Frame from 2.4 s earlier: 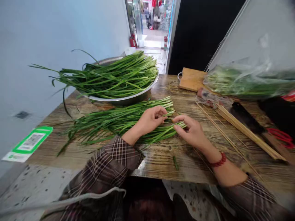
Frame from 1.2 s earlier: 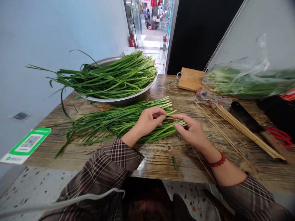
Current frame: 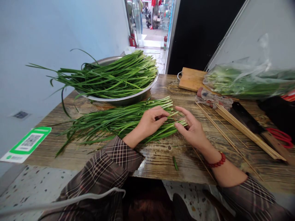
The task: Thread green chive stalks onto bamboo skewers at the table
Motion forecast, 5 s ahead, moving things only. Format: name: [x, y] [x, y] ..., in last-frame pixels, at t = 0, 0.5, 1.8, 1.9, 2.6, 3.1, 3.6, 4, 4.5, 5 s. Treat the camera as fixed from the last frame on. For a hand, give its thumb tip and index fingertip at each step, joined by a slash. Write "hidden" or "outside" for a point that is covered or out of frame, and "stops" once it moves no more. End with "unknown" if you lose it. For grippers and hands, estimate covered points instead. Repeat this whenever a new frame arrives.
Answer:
bunch of green chive stalks: [159, 132] [159, 133] [159, 133] [158, 132] [159, 132] [159, 132] [159, 132] [159, 132] [156, 143] [153, 146]
thin bamboo skewer: [195, 150] [195, 150] [194, 150] [194, 150] [195, 150] [195, 150] [194, 150] [194, 149] [192, 162] [190, 164]
left hand: [167, 118]/[170, 119] [169, 122]/[174, 124] [162, 116]/[165, 117] [164, 116]/[166, 117] [165, 118]/[168, 118] [165, 118]/[169, 118] [166, 120]/[169, 120] [168, 120]/[171, 122] [163, 123]/[166, 124] [164, 135]/[163, 134]
right hand: [176, 124]/[175, 109] [175, 124]/[175, 122] [175, 125]/[171, 121] [175, 125]/[171, 121] [176, 125]/[171, 119] [176, 125]/[171, 118] [175, 125]/[174, 110] [175, 124]/[174, 117] [173, 148]/[169, 142] [171, 154]/[167, 148]

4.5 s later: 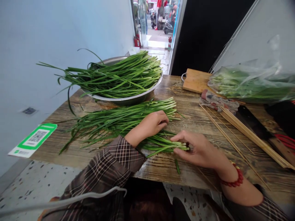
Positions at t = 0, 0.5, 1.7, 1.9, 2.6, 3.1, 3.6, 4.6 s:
bunch of green chive stalks: [159, 144] [156, 148] [163, 133] [163, 133] [163, 133] [163, 133] [166, 132] [168, 127]
thin bamboo skewer: [195, 166] [193, 168] [197, 154] [198, 154] [198, 155] [199, 155] [198, 153] [196, 151]
left hand: [166, 124]/[169, 125] [166, 136]/[166, 136] [164, 120]/[171, 120] [170, 120]/[173, 118] [171, 119]/[173, 120] [171, 119]/[174, 120] [174, 123]/[176, 124] [167, 143]/[168, 145]
right hand: [176, 150]/[172, 144] [174, 157]/[170, 150] [180, 129]/[176, 122] [180, 129]/[176, 123] [180, 128]/[176, 122] [180, 127]/[177, 122] [180, 126]/[179, 119] [180, 122]/[182, 117]

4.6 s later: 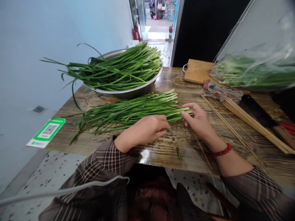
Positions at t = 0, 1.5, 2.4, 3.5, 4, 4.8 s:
bunch of green chive stalks: [169, 117] [165, 120] [165, 121] [166, 120] [166, 120] [163, 126]
left hand: [167, 132]/[169, 134] [174, 106]/[174, 107] [175, 108]/[177, 108] [171, 107]/[174, 108] [176, 110]/[179, 108] [168, 112]/[170, 115]
right hand: [181, 112]/[182, 108] [181, 115]/[179, 109] [180, 115]/[178, 110] [181, 115]/[179, 105] [180, 115]/[181, 108] [179, 115]/[180, 118]

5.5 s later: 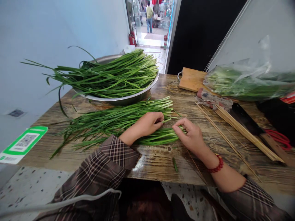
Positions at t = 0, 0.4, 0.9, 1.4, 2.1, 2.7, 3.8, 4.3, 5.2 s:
bunch of green chive stalks: [158, 137] [159, 135] [159, 134] [158, 135] [159, 135] [160, 131] [161, 132] [161, 132] [159, 134]
thin bamboo skewer: [189, 153] [189, 151] [189, 150] [189, 151] [190, 151] [195, 151] [196, 152] [196, 152] [193, 151]
left hand: [162, 124]/[162, 125] [167, 119]/[165, 119] [163, 113]/[162, 113] [160, 113]/[162, 102] [169, 123]/[168, 127] [171, 115]/[172, 118] [169, 118]/[172, 119] [170, 119]/[173, 121] [161, 114]/[164, 115]
right hand: [174, 127]/[175, 129] [175, 124]/[174, 123] [175, 123]/[176, 115] [175, 125]/[171, 123] [175, 124]/[172, 119] [177, 123]/[175, 119] [178, 123]/[174, 118] [178, 124]/[175, 113] [179, 120]/[178, 121]

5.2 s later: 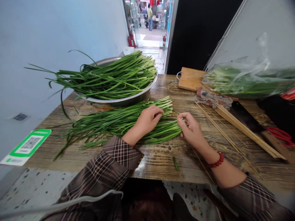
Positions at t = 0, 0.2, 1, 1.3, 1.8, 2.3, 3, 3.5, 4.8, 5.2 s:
thin bamboo skewer: [193, 150] [194, 151] [193, 149] [192, 149] [193, 151] [192, 150] [189, 151] [185, 155] [191, 150] [192, 150]
left hand: [160, 114]/[164, 115] [161, 117]/[164, 116] [161, 116]/[163, 118] [160, 108]/[163, 110] [169, 118]/[171, 118] [167, 119]/[172, 109] [167, 120]/[168, 123] [168, 119]/[168, 122] [166, 116]/[169, 116] [168, 117]/[173, 118]
right hand: [179, 119]/[177, 120] [176, 122]/[176, 121] [175, 121]/[174, 120] [174, 122]/[173, 121] [175, 123]/[173, 122] [175, 123]/[172, 115] [177, 120]/[175, 118] [188, 112]/[184, 117] [177, 122]/[175, 121] [176, 123]/[174, 121]

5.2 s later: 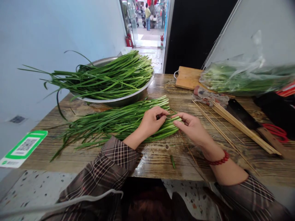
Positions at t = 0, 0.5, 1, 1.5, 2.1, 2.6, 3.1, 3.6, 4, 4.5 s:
bunch of green chive stalks: [159, 131] [159, 131] [159, 131] [159, 131] [151, 126] [151, 127] [156, 131] [154, 136] stops
thin bamboo skewer: [189, 148] [189, 148] [188, 148] [188, 148] [188, 139] [188, 140] [188, 146] [182, 153] [181, 153] [182, 149]
left hand: [165, 116]/[169, 117] [166, 117]/[170, 117] [166, 117]/[171, 119] [171, 119]/[174, 119] [162, 108]/[155, 115] [165, 112]/[156, 119] [169, 119]/[162, 126] [159, 114]/[159, 116] [157, 122]/[159, 121] [159, 116]/[160, 118]
right hand: [173, 122]/[171, 119] [173, 123]/[171, 119] [173, 123]/[172, 116] [174, 122]/[173, 117] [173, 123]/[171, 127] [174, 122]/[170, 127] [175, 118]/[175, 124] [169, 126]/[170, 128] [169, 126]/[170, 128] [170, 124]/[168, 121]

